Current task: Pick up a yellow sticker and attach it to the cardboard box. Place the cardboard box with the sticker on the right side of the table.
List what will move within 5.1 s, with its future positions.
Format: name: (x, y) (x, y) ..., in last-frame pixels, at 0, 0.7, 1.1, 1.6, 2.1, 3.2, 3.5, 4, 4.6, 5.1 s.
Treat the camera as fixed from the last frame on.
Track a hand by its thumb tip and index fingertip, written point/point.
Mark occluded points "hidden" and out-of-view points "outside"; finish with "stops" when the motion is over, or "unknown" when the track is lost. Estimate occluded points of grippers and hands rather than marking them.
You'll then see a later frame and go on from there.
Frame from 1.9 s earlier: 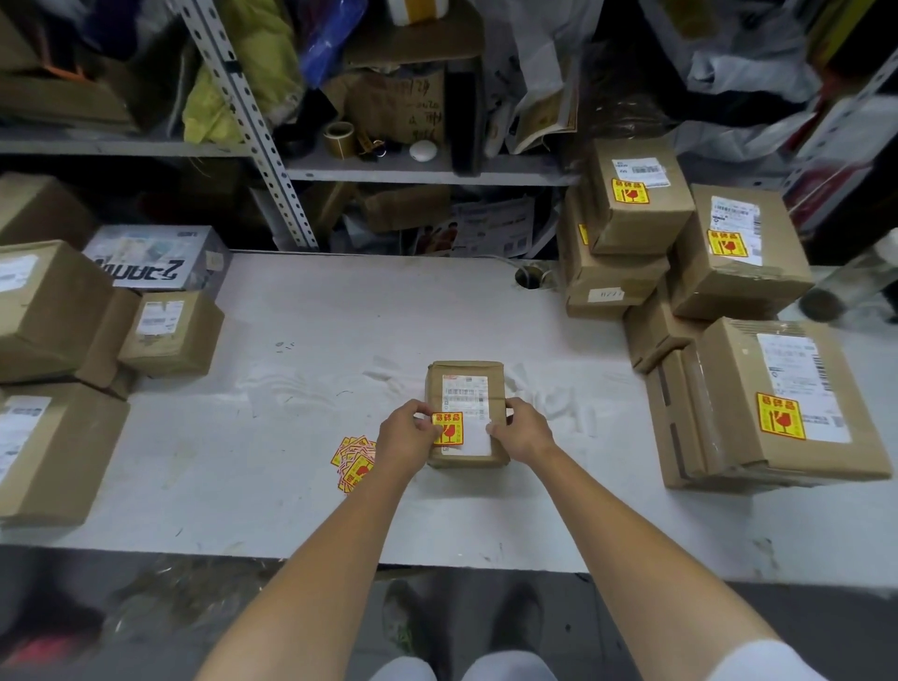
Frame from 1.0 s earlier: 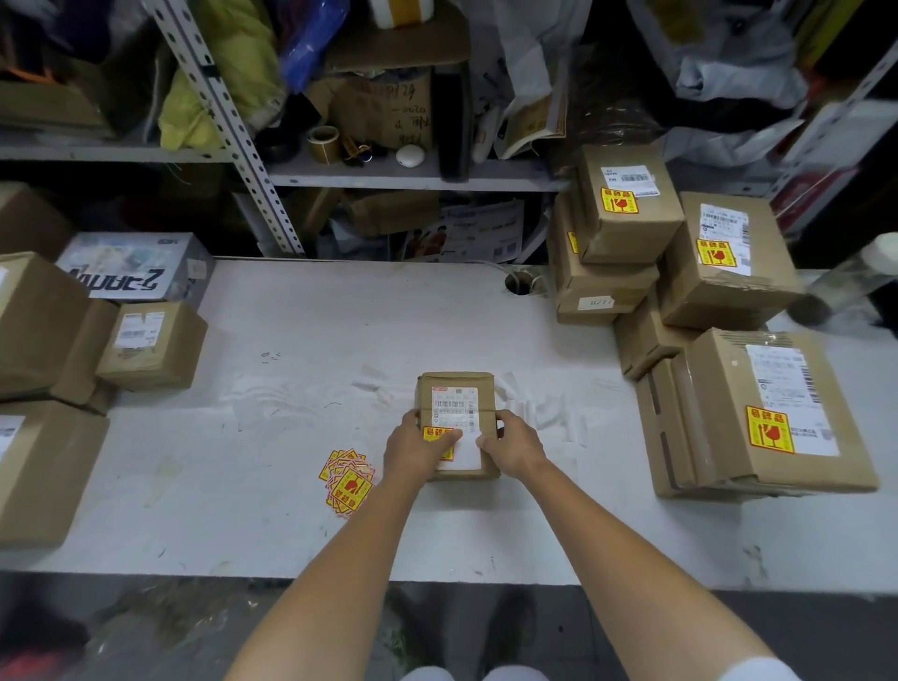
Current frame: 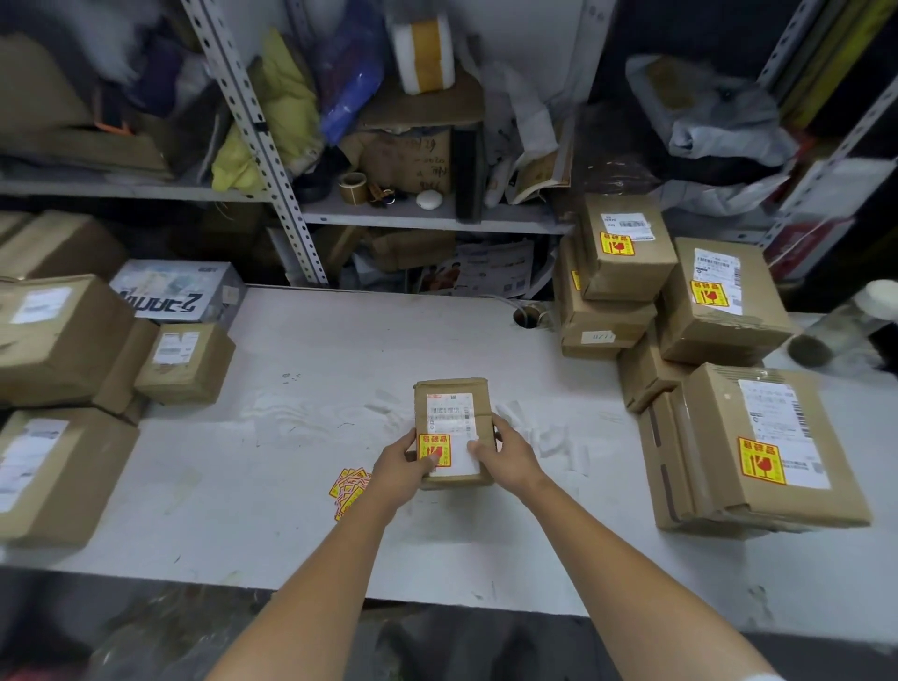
cardboard box with large white label: (453, 431) (469, 378) (497, 373) (597, 361) (740, 293) (734, 266) (745, 261) stops
yellow fragile sticker: (435, 449) (448, 397) (467, 391) (574, 375) (742, 293) (743, 258) stops
left hand: (438, 455)/(430, 428) (457, 400)/(441, 367) (474, 393)/(462, 358) (583, 379)/(573, 342) (763, 302)/(745, 273) (772, 265)/(738, 248) (730, 257)/(705, 242) (453, 279)/(447, 260) (164, 325)/(167, 324) outside
right hand: (475, 442)/(477, 418) (493, 392)/(499, 360) (512, 397)/(521, 359) (626, 388)/(643, 350) (804, 299)/(812, 273) (800, 262)/(805, 247) (819, 252)/(824, 240) (574, 283)/(579, 270) (315, 290)/(331, 285) (135, 304)/(155, 303)

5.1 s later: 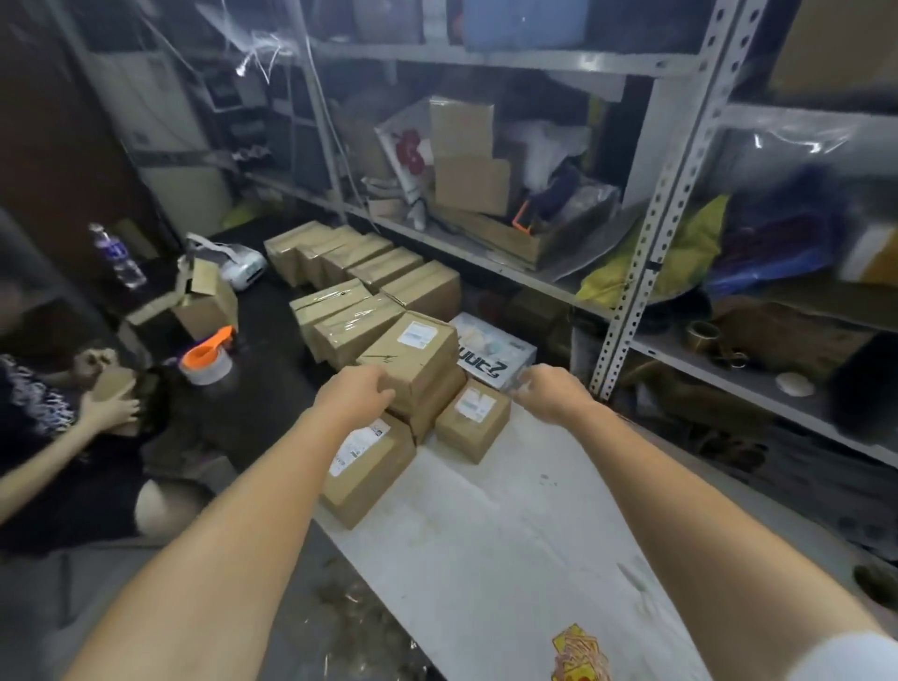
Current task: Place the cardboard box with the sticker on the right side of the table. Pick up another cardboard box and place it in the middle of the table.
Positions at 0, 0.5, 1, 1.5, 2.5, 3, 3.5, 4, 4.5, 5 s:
cardboard box with small label and pen marks: (408, 359) (406, 358) (411, 361) (461, 344) (719, 606) (735, 658) (734, 660) stops
left hand: (391, 388)/(390, 379) (358, 348)/(355, 338) (384, 346)/(386, 344) (435, 343)/(437, 335) (697, 603)/(697, 591) (713, 657)/(707, 641) (710, 658)/(702, 636) (616, 653)/(606, 629) outside/(596, 657) outside/(590, 651)
right hand: (514, 391)/(520, 391) (422, 357)/(433, 356) (414, 353)/(429, 345) (467, 345)/(481, 327) (758, 634)/(771, 585) outside/(777, 651) outside/(768, 653) stops

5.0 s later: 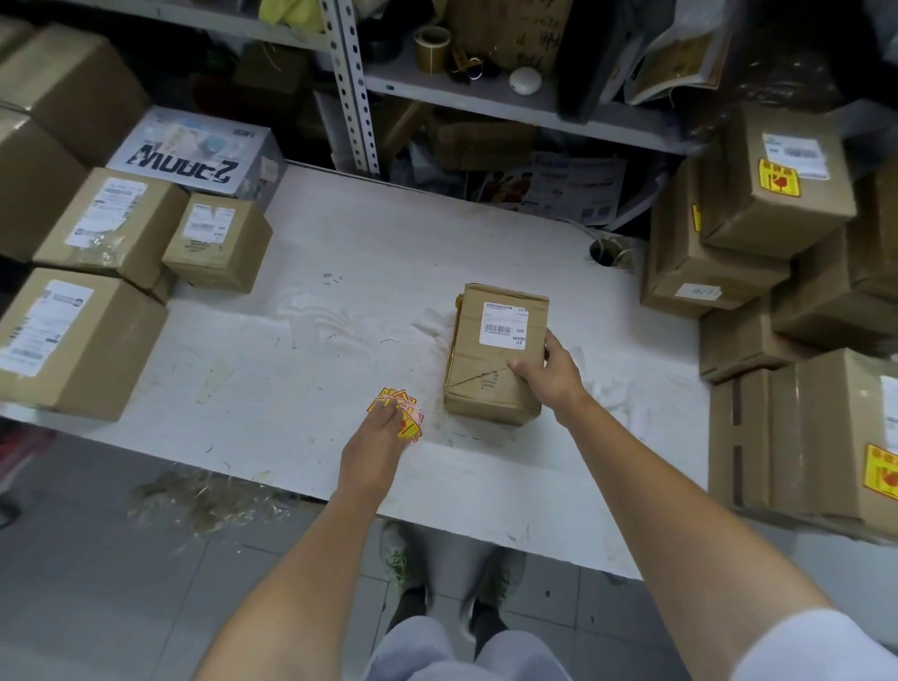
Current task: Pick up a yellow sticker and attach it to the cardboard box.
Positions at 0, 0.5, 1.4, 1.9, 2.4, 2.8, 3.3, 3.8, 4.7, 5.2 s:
yellow fragile sticker: hidden hidden hidden (420, 364) (506, 298) (517, 300) (521, 309) (515, 314) (533, 319) (543, 315)
left hand: (405, 432)/(398, 402) (406, 440)/(404, 413) (388, 421)/(392, 427) (400, 362)/(418, 362) (490, 301)/(507, 286) (505, 295)/(508, 283) (509, 298)/(524, 286) (504, 304)/(516, 289) (534, 315)/(547, 312) (545, 316)/(547, 315)
right hand: (515, 359)/(523, 331) (515, 360)/(524, 332) (514, 359)/(524, 334) (530, 339)/(565, 320) (533, 302)/(529, 298) (538, 313)/(536, 318) (547, 308)/(542, 311) (539, 317)/(533, 319) (541, 319)/(537, 329) (548, 312)/(544, 323)

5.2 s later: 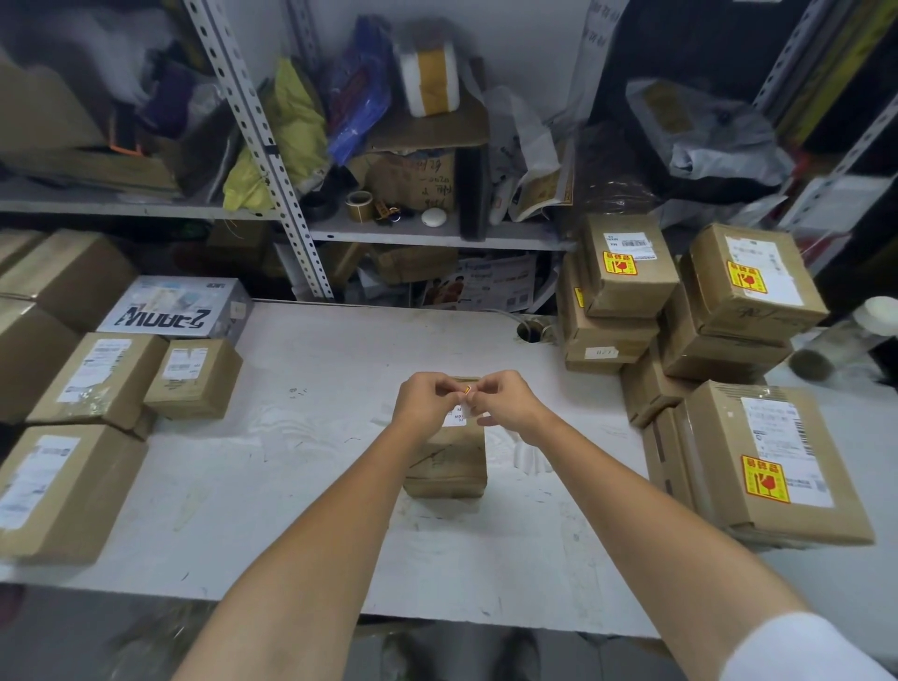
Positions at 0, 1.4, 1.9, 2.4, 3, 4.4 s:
yellow fragile sticker: (463, 395) (438, 403) (422, 418) (416, 419) (418, 438) (421, 445)
left hand: (465, 395)/(467, 394) (421, 404)/(430, 396) (424, 412)/(416, 392) (411, 417)/(427, 405) (410, 431)/(412, 419) (430, 440)/(402, 414)
right hand: (467, 392)/(465, 401) (522, 415)/(515, 425) (502, 428)/(515, 434) (494, 430)/(504, 423) (471, 442)/(480, 424) (470, 441)/(474, 424)

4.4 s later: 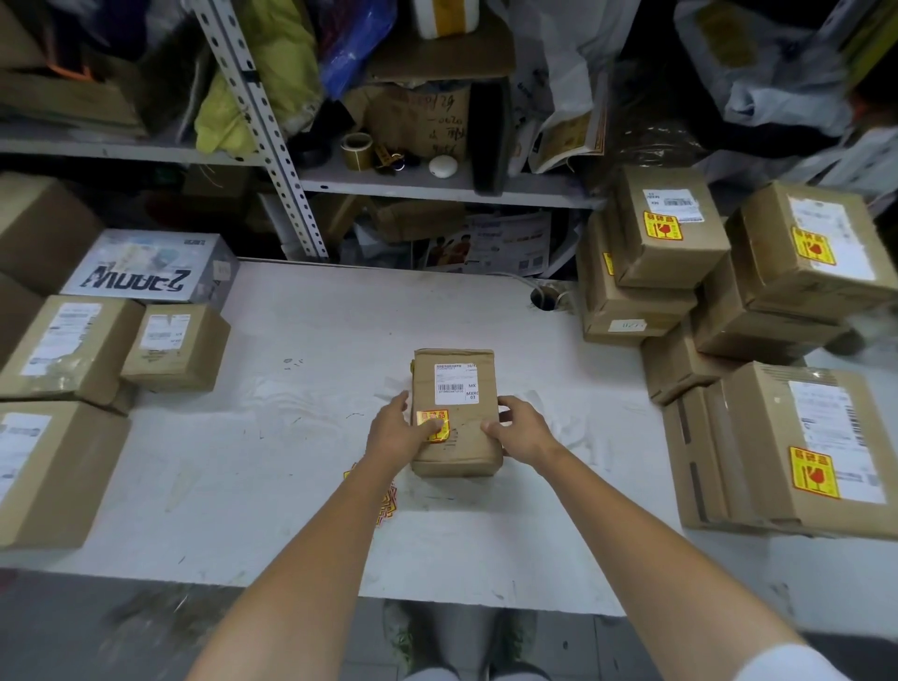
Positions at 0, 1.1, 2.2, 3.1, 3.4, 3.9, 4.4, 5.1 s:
cardboard box with small label and pen marks: (455, 411) (455, 410) (480, 327) (623, 405) (615, 402) (616, 389) stops
yellow fragile sticker: (432, 425) (433, 427) (452, 341) (603, 416) (597, 409) (601, 399) (608, 399) (612, 397)
left hand: (443, 421)/(410, 390) (441, 411)/(430, 407) (453, 345)/(451, 328) (628, 421)/(604, 393) (620, 412)/(599, 388) (622, 398)/(603, 377) (606, 382)/(594, 368) (380, 423)/(367, 402)
right hand: (485, 421)/(489, 402) (485, 420)/(485, 402) (503, 347)/(506, 322) (667, 429)/(679, 400) (655, 419)/(666, 394) (655, 406)/(666, 385) (665, 391)/(676, 368) (514, 405)/(517, 377)

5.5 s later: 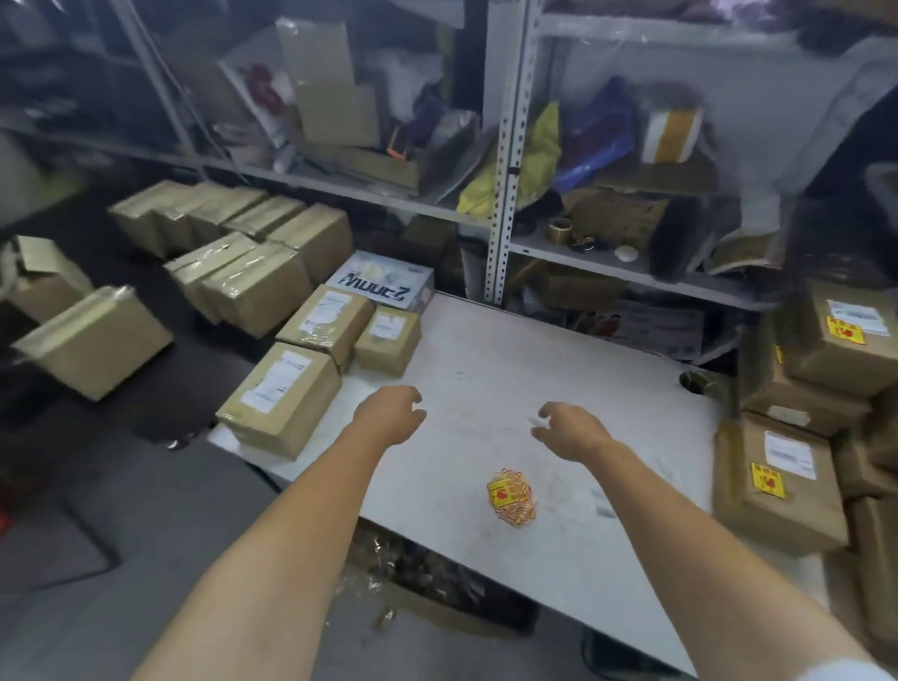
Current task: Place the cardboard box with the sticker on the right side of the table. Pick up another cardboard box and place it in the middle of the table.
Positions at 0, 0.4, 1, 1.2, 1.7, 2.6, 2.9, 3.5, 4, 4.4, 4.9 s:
small cardboard box: (387, 340) (387, 340) (387, 340) (397, 348) (402, 350) (560, 417) (574, 448) (579, 452) stops
left hand: (423, 408)/(417, 395) (361, 380)/(357, 372) (360, 349)/(346, 336) (372, 340)/(364, 335) (374, 335)/(372, 328) (555, 411)/(558, 389) (576, 444)/(577, 422) (577, 448)/(576, 424) (529, 469)/(528, 455) (520, 503)/(518, 473) (515, 494)/(513, 481)
right hand: (535, 425)/(544, 411) (464, 384)/(472, 373) (403, 340)/(419, 332) (398, 332)/(413, 328) (399, 336)/(407, 324) (581, 414)/(583, 393) (604, 444)/(604, 428) stops

